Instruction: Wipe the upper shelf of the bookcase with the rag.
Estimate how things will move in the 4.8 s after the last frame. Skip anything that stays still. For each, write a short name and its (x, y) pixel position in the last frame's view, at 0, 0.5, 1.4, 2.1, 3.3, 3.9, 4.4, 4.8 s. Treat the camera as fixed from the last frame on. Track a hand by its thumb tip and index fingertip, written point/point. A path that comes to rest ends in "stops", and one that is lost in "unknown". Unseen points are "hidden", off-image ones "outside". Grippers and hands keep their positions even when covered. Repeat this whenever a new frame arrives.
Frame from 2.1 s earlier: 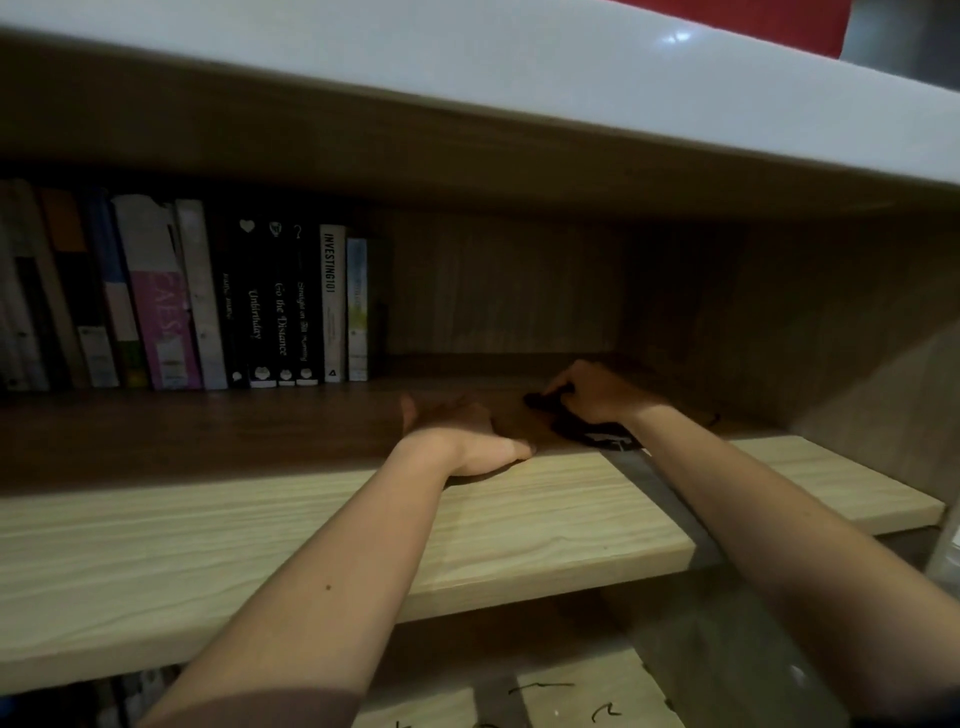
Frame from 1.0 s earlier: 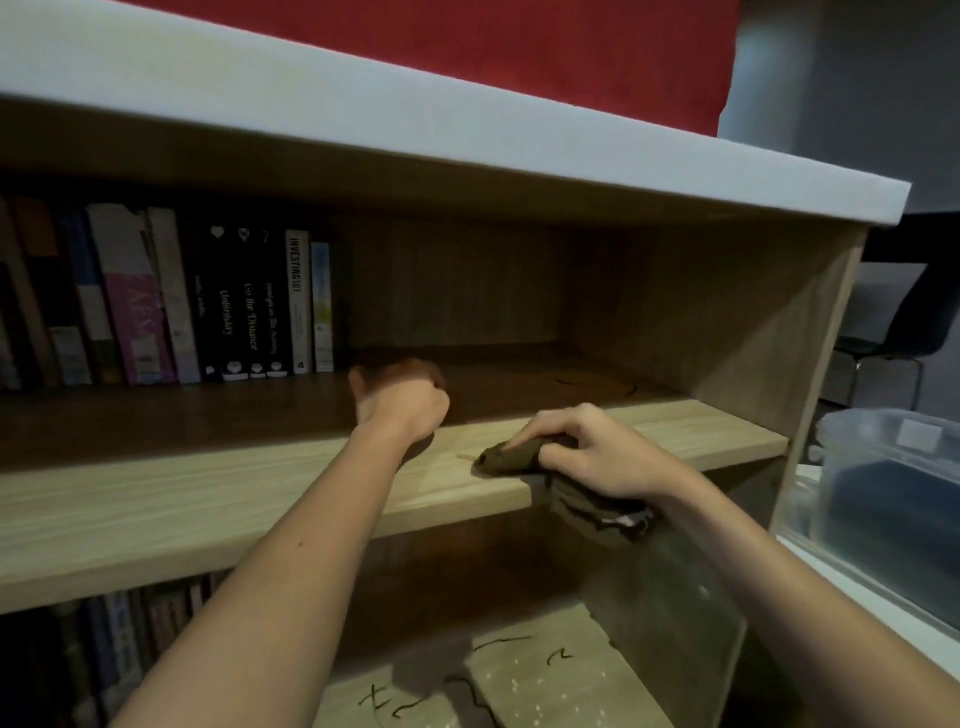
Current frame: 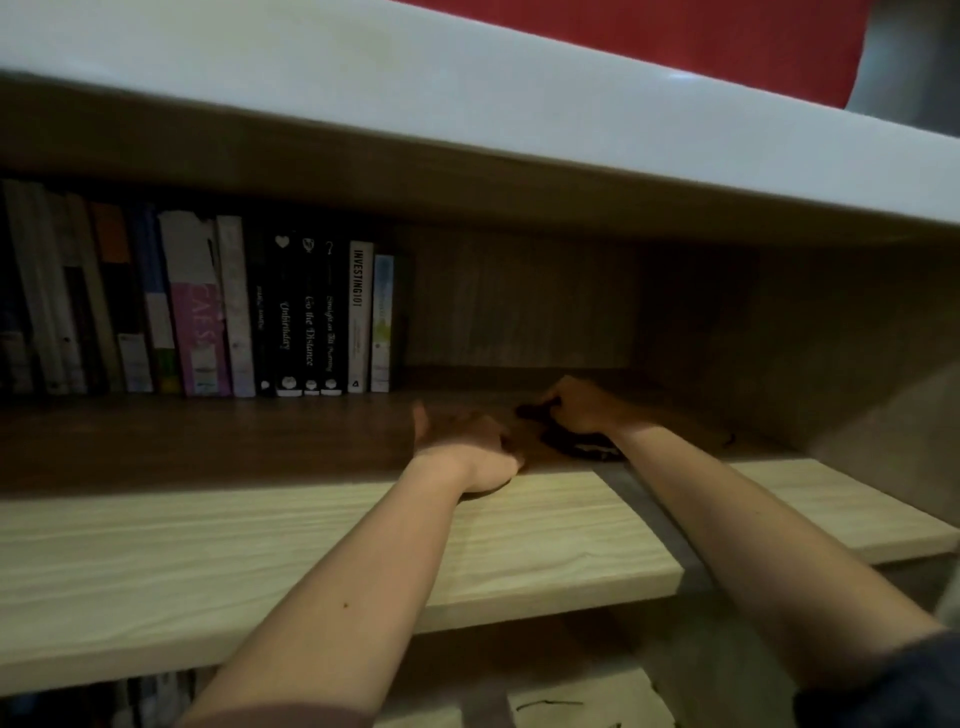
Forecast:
brown rag: (567, 434) (701, 596) (766, 569) (773, 471) (704, 436) (663, 448) (660, 452) (716, 623)
left hand: (528, 442)/(515, 437) (555, 425)/(553, 427) (669, 450)/(648, 459) (667, 453)/(628, 433) (645, 444)/(605, 413) (632, 445)/(591, 424) (641, 427)/(608, 437) (560, 490)/(550, 475)
right hand: (546, 408)/(527, 410) (650, 533)/(602, 525) (723, 501)/(693, 484) (744, 436)/(713, 434) (700, 414)/(699, 417) (626, 425)/(603, 425) (656, 446)/(638, 442) (681, 554)/(615, 551)

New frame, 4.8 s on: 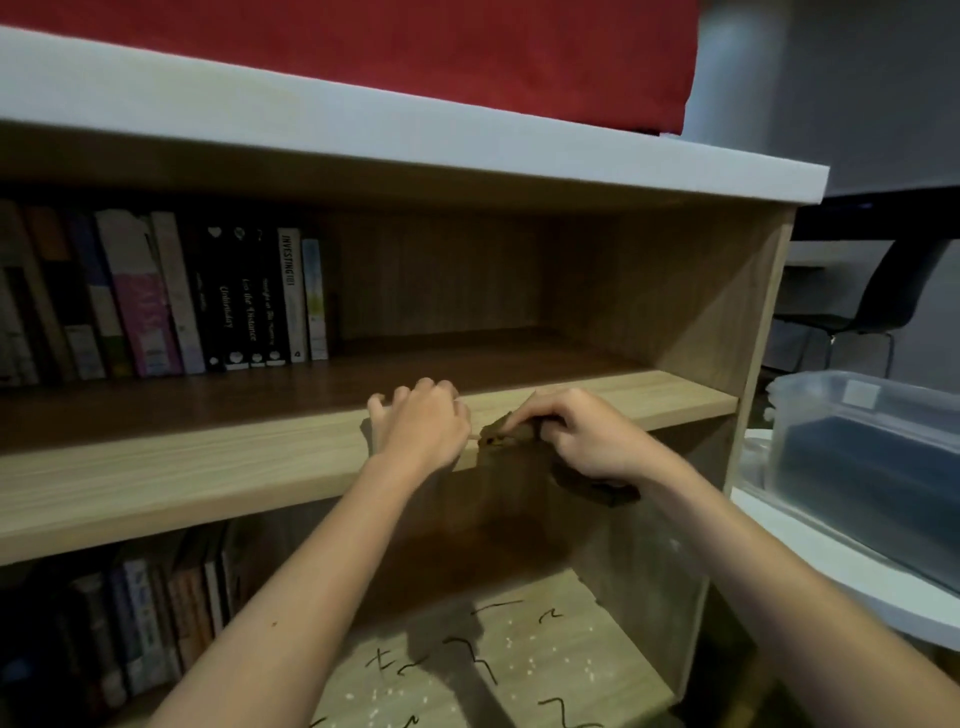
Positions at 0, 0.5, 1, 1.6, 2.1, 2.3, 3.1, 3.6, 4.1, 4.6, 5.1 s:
brown rag: (562, 458) (556, 445) (606, 421) (634, 421) (523, 378) (540, 379) (647, 403) (603, 415) (576, 419) (408, 426) (344, 396)
left hand: (462, 394)/(458, 390) (468, 389)/(462, 391) (473, 385)/(465, 387) (680, 406)/(623, 392) (560, 334)/(548, 334) (567, 354)/(541, 357) (648, 403)/(671, 407) (607, 405)/(605, 416) (578, 417)/(576, 371) (339, 363)/(360, 354) (96, 397)/(121, 397)
right hand: (541, 420)/(498, 424) (561, 397)/(521, 388) (588, 375)/(572, 357) (680, 372)/(662, 380) (674, 363)/(668, 382) (669, 366)/(672, 381) (694, 370)/(673, 372) (665, 397)/(639, 392) (618, 346)/(600, 341) (392, 430)/(399, 436) (333, 389)/(369, 398)

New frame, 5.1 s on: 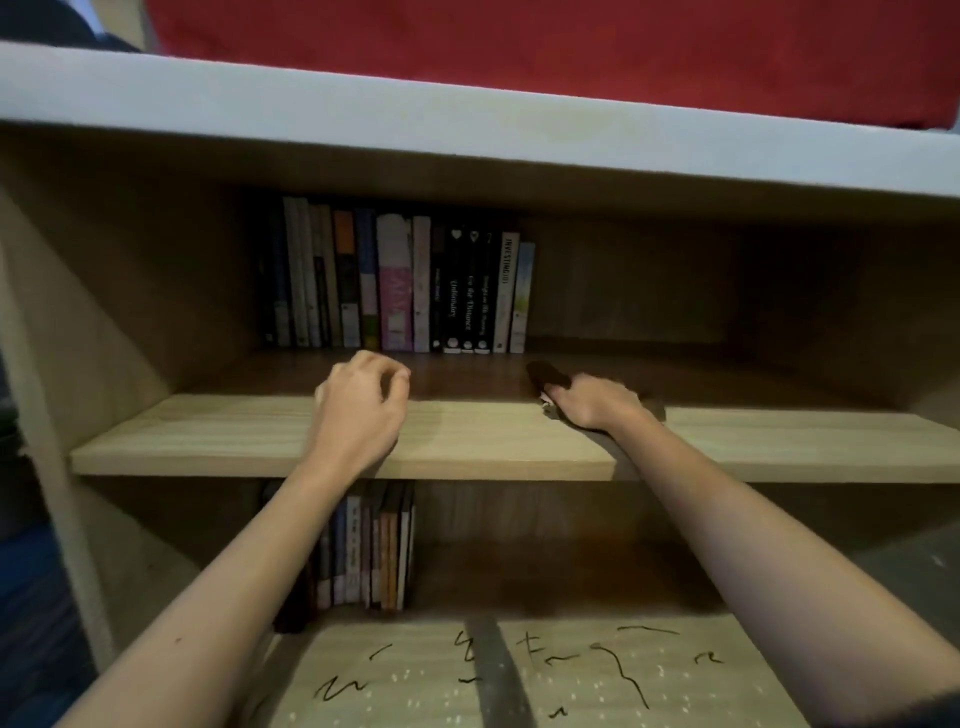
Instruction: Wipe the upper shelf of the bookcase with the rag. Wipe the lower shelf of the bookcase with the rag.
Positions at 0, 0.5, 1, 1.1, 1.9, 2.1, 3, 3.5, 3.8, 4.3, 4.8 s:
brown rag: (552, 390) (430, 423) (439, 472) (439, 475) (478, 575) (500, 608) (565, 713) outside outside (764, 708) (744, 696)
left hand: (402, 364)/(410, 366) (377, 353)/(396, 349) (374, 430)/(400, 433) (375, 438)/(395, 447) (392, 441)/(401, 440) (396, 525)/(407, 502) outside/(492, 721) outside outside outside/(650, 726) outside/(635, 726)
right hand: (548, 382)/(570, 395) (395, 407)/(400, 396) (420, 475)/(423, 456) (420, 483)/(426, 459) (473, 550)/(477, 558) (505, 573)/(514, 566) (552, 673)/(553, 691) (674, 694)/(645, 720) outside (773, 696)/(766, 694) (755, 689)/(735, 670)

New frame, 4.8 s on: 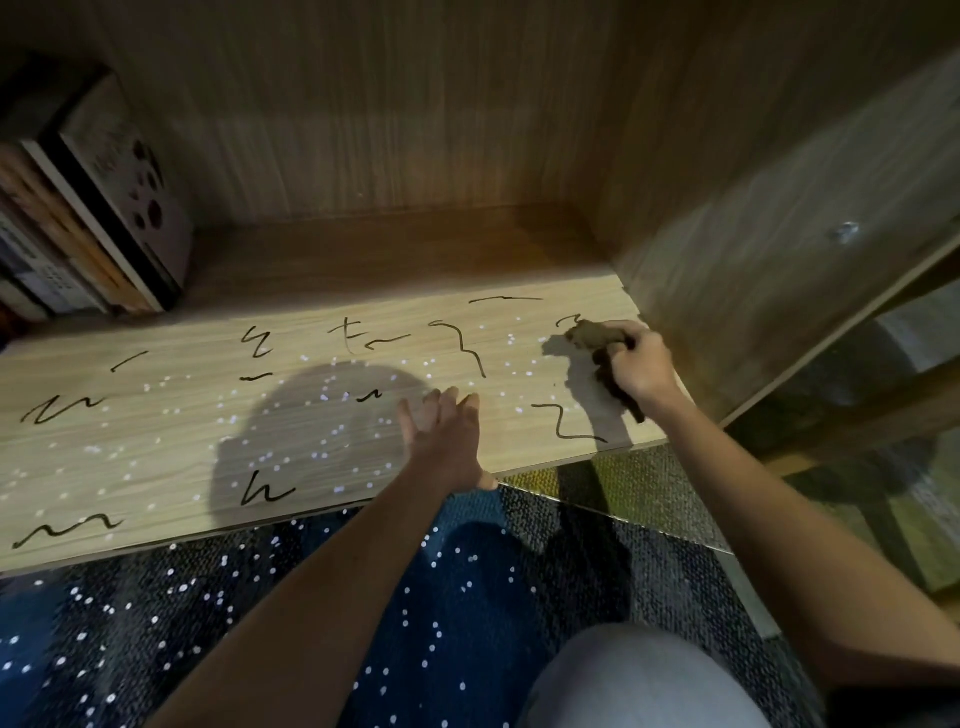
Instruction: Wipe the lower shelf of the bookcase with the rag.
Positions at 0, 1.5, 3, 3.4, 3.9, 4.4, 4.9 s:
brown rag: (603, 354) (484, 388) (463, 471) (426, 505) (454, 466) (436, 520) (436, 429)
left hand: (495, 483)/(470, 397) (478, 479)/(445, 381) (411, 571)/(375, 476) (394, 553)/(373, 467) (391, 549)/(368, 463) (373, 557)/(364, 482) (371, 496)/(362, 449)
right hand: (618, 346)/(600, 329) (506, 391)/(480, 378) (489, 492)/(457, 461) (462, 502)/(429, 476) (490, 498)/(455, 455) (461, 522)/(439, 489) (452, 432)/(447, 405)

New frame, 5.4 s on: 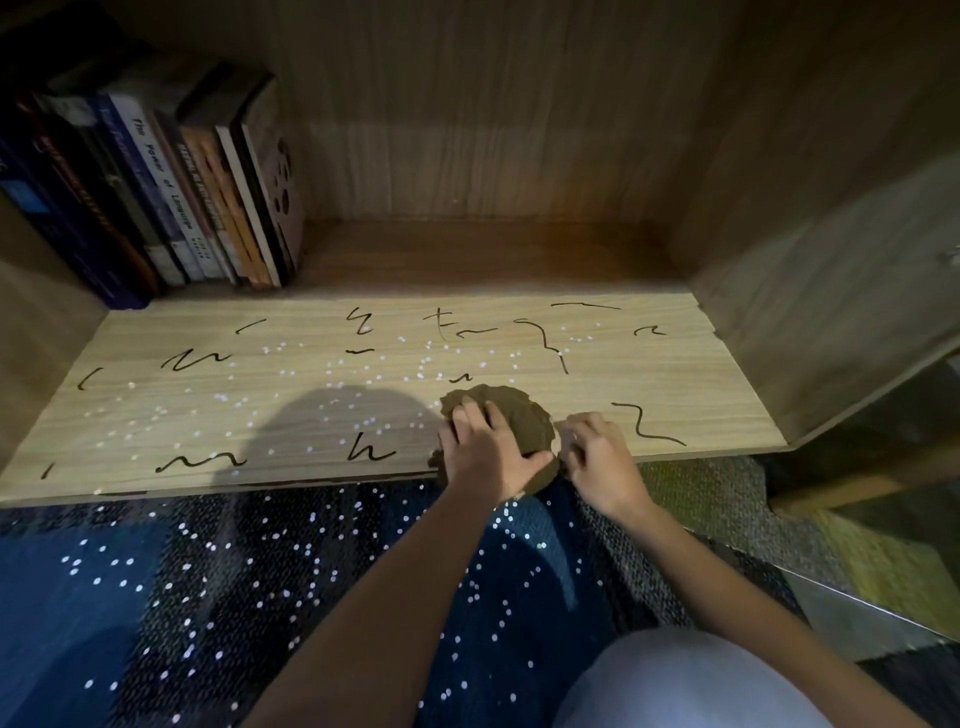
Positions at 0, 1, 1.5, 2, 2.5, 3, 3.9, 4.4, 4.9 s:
brown rag: (502, 425) (490, 453) (519, 412) (525, 445) (515, 432) (506, 472) (489, 416) (409, 447) (348, 479)
left hand: (542, 450)/(483, 394) (457, 450)/(482, 421) (486, 419)/(511, 379) (504, 439)/(537, 422) (492, 433)/(526, 399) (481, 478)/(505, 457) (432, 461)/(440, 421) (341, 478)/(344, 425) (264, 489)/(277, 426)
right hand: (570, 449)/(557, 419) (533, 456)/(541, 417) (552, 456)/(560, 414) (555, 456)/(561, 415) (553, 455)/(560, 414) (558, 456)/(552, 422) (495, 388)/(504, 369) (426, 466)/(406, 438) (364, 475)/(329, 458)

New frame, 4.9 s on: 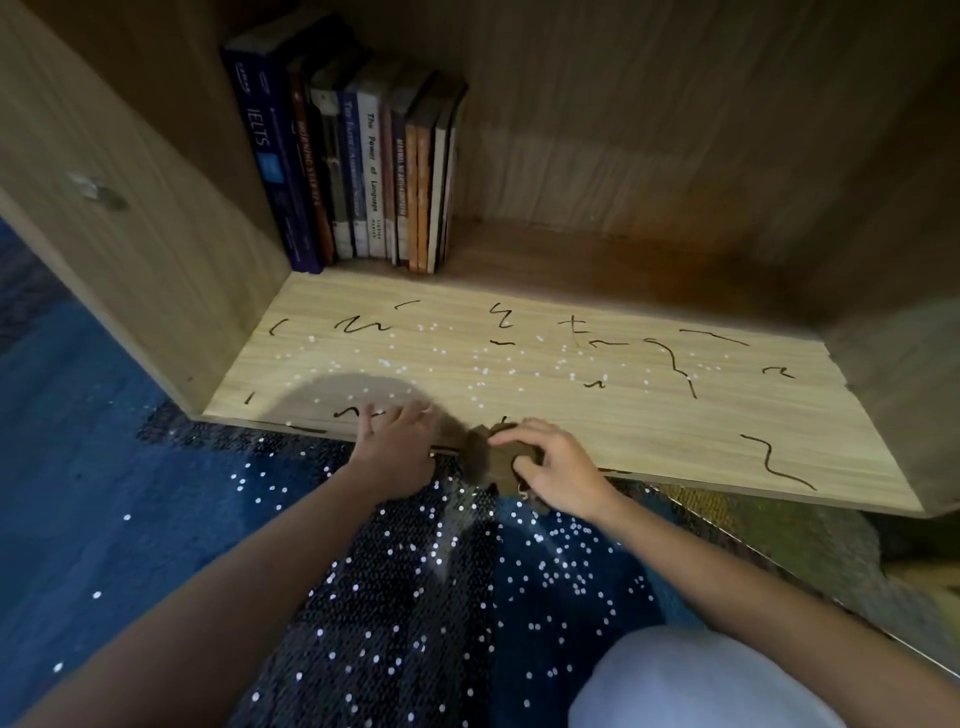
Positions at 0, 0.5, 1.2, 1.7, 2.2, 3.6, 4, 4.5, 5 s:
brown rag: (502, 456) (465, 418) (430, 457) (431, 465) (415, 392) (404, 369) (315, 397) (361, 417) (315, 454)
left hand: (425, 451)/(437, 397) (380, 455)/(385, 405) (373, 436)/(382, 388) (377, 436)/(376, 386) (346, 434)/(351, 379) (289, 439)/(290, 381) (264, 427)/(238, 369) (277, 435)/(282, 376) (252, 438)/(250, 382)
right hand: (518, 455)/(488, 435) (482, 405)/(455, 391) (447, 466)/(428, 446) (454, 481)/(440, 453) (439, 396)/(426, 362) (424, 368)/(418, 343) (333, 394)/(309, 395) (380, 419)/(352, 405) (337, 466)/(319, 447)

